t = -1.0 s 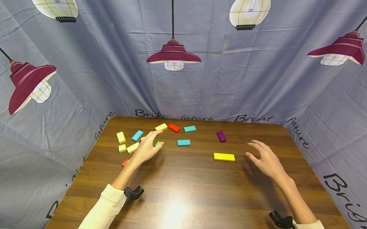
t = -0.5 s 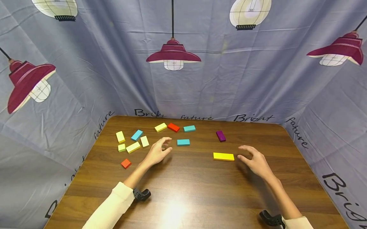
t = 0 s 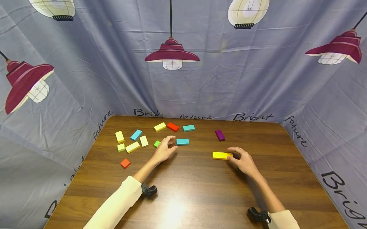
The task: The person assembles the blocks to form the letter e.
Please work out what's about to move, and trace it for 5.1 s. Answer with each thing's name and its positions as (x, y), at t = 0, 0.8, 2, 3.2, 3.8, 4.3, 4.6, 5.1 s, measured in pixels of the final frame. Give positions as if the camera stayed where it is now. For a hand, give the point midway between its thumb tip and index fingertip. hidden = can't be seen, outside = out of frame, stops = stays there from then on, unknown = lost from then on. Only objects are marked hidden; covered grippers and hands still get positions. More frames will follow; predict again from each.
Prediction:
light blue rectangular block: (182, 142) (182, 142) (182, 143) (188, 155) stops
long bright yellow block: (222, 155) (223, 155) (223, 155) (223, 155) (223, 156) (220, 157) (216, 157) (211, 156)
left hand: (180, 143) (184, 141) (186, 144) (192, 155) stops
right hand: (232, 154) (229, 156) (228, 156) (228, 156) (228, 156) (226, 158) (222, 158) (216, 157)

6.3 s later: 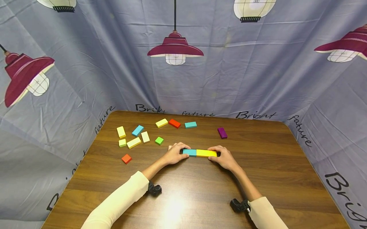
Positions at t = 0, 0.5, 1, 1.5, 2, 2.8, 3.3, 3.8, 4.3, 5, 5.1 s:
purple block: (222, 133) (222, 133) (222, 133) (222, 133) (222, 133) (222, 133) (222, 132) (222, 132) (220, 137) (213, 142) (212, 142)
left hand: (193, 153) (193, 153) (194, 154) (197, 159) (198, 159) unknown
right hand: (212, 154) (211, 155) (211, 154) (211, 154) (211, 154) (227, 137) (231, 132) (226, 133) (225, 138) (218, 143) (218, 144)

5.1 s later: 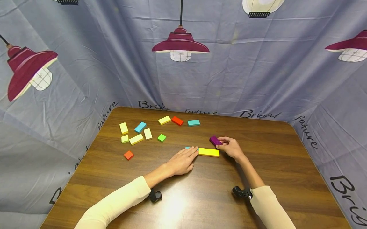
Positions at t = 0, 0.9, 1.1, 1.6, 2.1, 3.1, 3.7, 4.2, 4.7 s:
right hand: (221, 143) (222, 144) (222, 144) (222, 144) (222, 144) (222, 145) (223, 144) (223, 144) (219, 133)

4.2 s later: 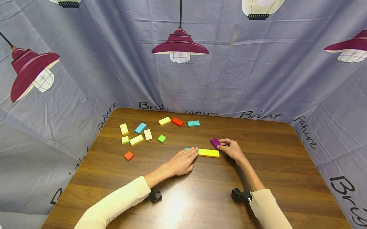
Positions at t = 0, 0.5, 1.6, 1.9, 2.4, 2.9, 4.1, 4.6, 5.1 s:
teal rectangular block: (194, 123) (194, 123) (193, 124) (193, 125) (194, 126) (200, 126) (206, 132) stops
right hand: (222, 144) (219, 133) (202, 124) (201, 125) (202, 126) (208, 127) (213, 133) stops

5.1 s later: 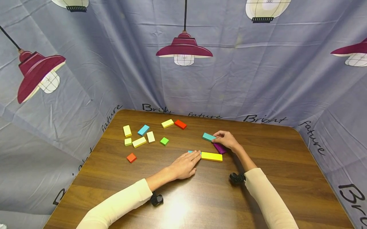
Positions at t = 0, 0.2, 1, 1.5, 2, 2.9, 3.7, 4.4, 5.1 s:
right hand: (216, 139) (217, 139) (217, 139) (217, 139) (217, 139) (217, 139) (221, 136) (222, 145) unknown

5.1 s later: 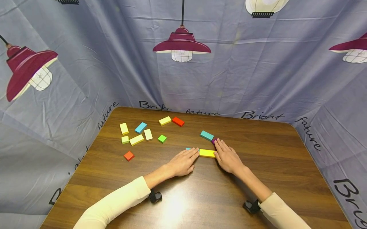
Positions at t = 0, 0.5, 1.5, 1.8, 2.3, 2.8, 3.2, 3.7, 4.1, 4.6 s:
pale yellow rectangular block: (165, 121) (165, 121) (166, 120) (166, 120) (180, 125) (191, 131) (193, 132) stops
left hand: (201, 160) (199, 145) (168, 119) (169, 120) (184, 124) (194, 130) (196, 132) stops

